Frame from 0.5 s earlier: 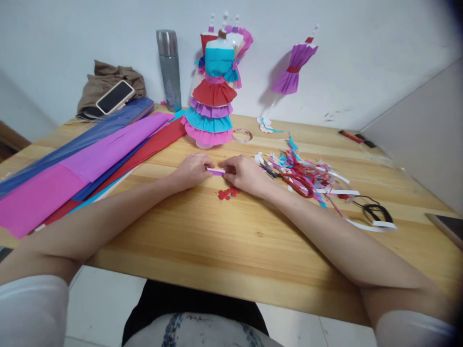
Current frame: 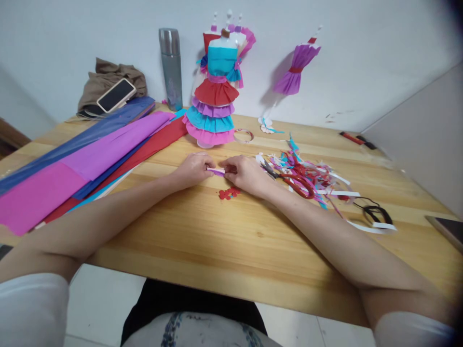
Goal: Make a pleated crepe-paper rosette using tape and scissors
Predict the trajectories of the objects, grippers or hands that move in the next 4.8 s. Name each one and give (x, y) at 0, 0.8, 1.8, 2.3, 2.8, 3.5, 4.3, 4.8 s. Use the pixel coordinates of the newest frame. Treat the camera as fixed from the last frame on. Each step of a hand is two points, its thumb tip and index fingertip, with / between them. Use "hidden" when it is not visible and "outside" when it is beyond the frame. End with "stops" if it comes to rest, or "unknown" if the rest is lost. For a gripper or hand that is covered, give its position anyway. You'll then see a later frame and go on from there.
small purple and cream pleated crepe paper: (216, 172) (214, 171) (216, 171) (216, 171) (214, 171) (219, 165) stops
left hand: (214, 172)/(214, 171) (220, 172)/(212, 175) (213, 172)/(214, 171) (218, 172)/(213, 172) (216, 170)/(214, 171) (218, 167)/(214, 169) (215, 162)/(214, 165) (219, 165)/(216, 168)
right hand: (230, 174)/(219, 170) (220, 175)/(221, 174) (224, 175)/(218, 170) (219, 175)/(217, 174) (222, 173)/(220, 175) (224, 166)/(223, 167) stops

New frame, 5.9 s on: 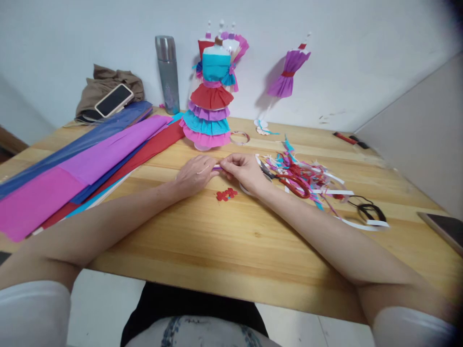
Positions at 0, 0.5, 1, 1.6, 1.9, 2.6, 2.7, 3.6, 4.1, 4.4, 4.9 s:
small purple and cream pleated crepe paper: (216, 167) (216, 168) (217, 167) (223, 166) (222, 164) (223, 169) (223, 169) (221, 170) (214, 174) (217, 175) (220, 176)
left hand: (219, 172)/(215, 168) (219, 171)/(217, 166) (216, 169)/(212, 171) (215, 168)/(212, 171) (214, 167)/(210, 170) (215, 168)/(213, 173) (215, 169)/(212, 174) (214, 169)/(211, 173) (208, 155)/(209, 162) (219, 174)/(217, 174) (217, 174)/(215, 175)
right hand: (216, 162)/(221, 169) (214, 163)/(221, 169) (213, 164)/(219, 170) (229, 163)/(224, 160) (229, 168)/(218, 158) (226, 168)/(222, 166) (226, 169)/(222, 168) (220, 173)/(219, 174) (222, 176)/(219, 178) (221, 176)/(220, 179) (227, 178)/(220, 177)

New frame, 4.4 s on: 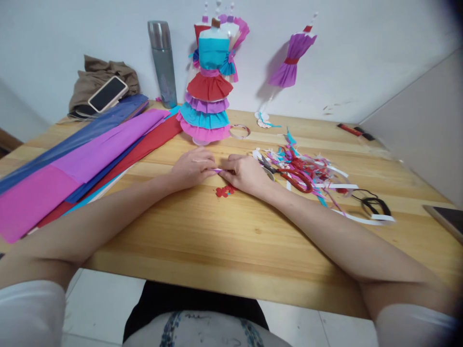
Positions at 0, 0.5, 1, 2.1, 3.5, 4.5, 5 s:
small purple and cream pleated crepe paper: (216, 171) (219, 172) (217, 171) (217, 170) (242, 131) (259, 121) (247, 131)
left hand: (218, 170)/(216, 169) (216, 169)/(215, 171) (217, 169)/(214, 171) (218, 168)/(215, 170) (234, 130)/(235, 141) (251, 120)/(248, 129) (245, 129)/(236, 144)
right hand: (220, 172)/(220, 174) (226, 174)/(219, 173) (219, 171)/(217, 173) (224, 170)/(222, 174) (238, 131)/(238, 138) (260, 108)/(261, 112) (250, 121)/(249, 131)

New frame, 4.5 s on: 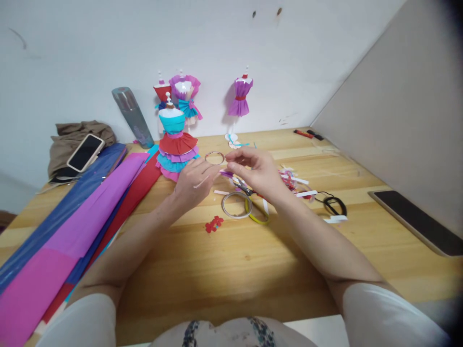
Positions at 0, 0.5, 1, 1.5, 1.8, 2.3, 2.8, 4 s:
small purple and cream pleated crepe paper: (225, 171) (218, 180) (218, 162) (219, 162) (222, 164) stops
left hand: (219, 171)/(219, 173) (216, 177)/(213, 185) (214, 165)/(214, 175) (214, 169)/(215, 177) stops
right hand: (222, 166)/(224, 166) (217, 179)/(218, 187) (232, 165)/(237, 173) (221, 173)/(225, 179) (218, 171)/(226, 176) (215, 172)/(222, 178) (216, 171)/(222, 176) (216, 174)/(226, 179)

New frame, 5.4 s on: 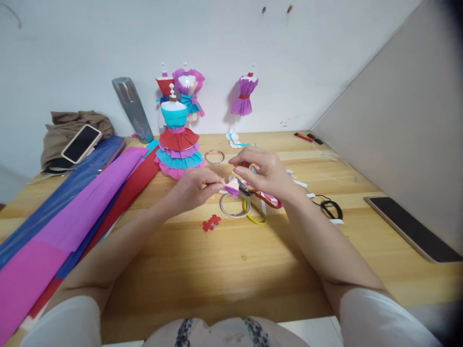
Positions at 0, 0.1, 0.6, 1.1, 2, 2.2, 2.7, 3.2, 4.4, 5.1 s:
small purple and cream pleated crepe paper: (230, 185) (231, 187) (227, 186) (230, 192) (233, 196) (229, 181) (213, 161) stops
right hand: (232, 169)/(230, 172) (232, 175)/(227, 175) (224, 187)/(224, 192) (225, 179)/(231, 186) (224, 192)/(224, 188) (223, 184)/(228, 186) (220, 173)/(219, 167) (217, 172)/(222, 176) (225, 168)/(224, 169) (216, 183)/(203, 169)

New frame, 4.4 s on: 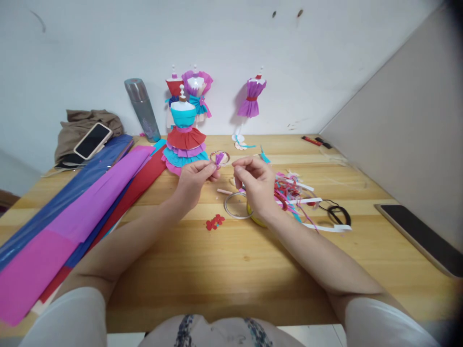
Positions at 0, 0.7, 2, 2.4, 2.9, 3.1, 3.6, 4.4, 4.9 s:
small purple and cream pleated crepe paper: (220, 159) (220, 159) (224, 164) (224, 165) (224, 166) (225, 164) (223, 165) (224, 167) (220, 170)
left hand: (219, 165)/(216, 175) (219, 163)/(217, 174) (221, 168)/(220, 177) (219, 168)/(220, 177) (222, 167)/(221, 175) (223, 168)/(220, 177) (221, 168)/(221, 176) (222, 171)/(220, 182) (219, 174)/(215, 184)
right hand: (231, 167)/(230, 169) (221, 182)/(209, 168) (223, 171)/(226, 175) (221, 170)/(225, 176) (222, 170)/(228, 175) (224, 170)/(231, 175) (216, 175)/(225, 173) (222, 174)/(226, 175) (224, 177)/(225, 183)

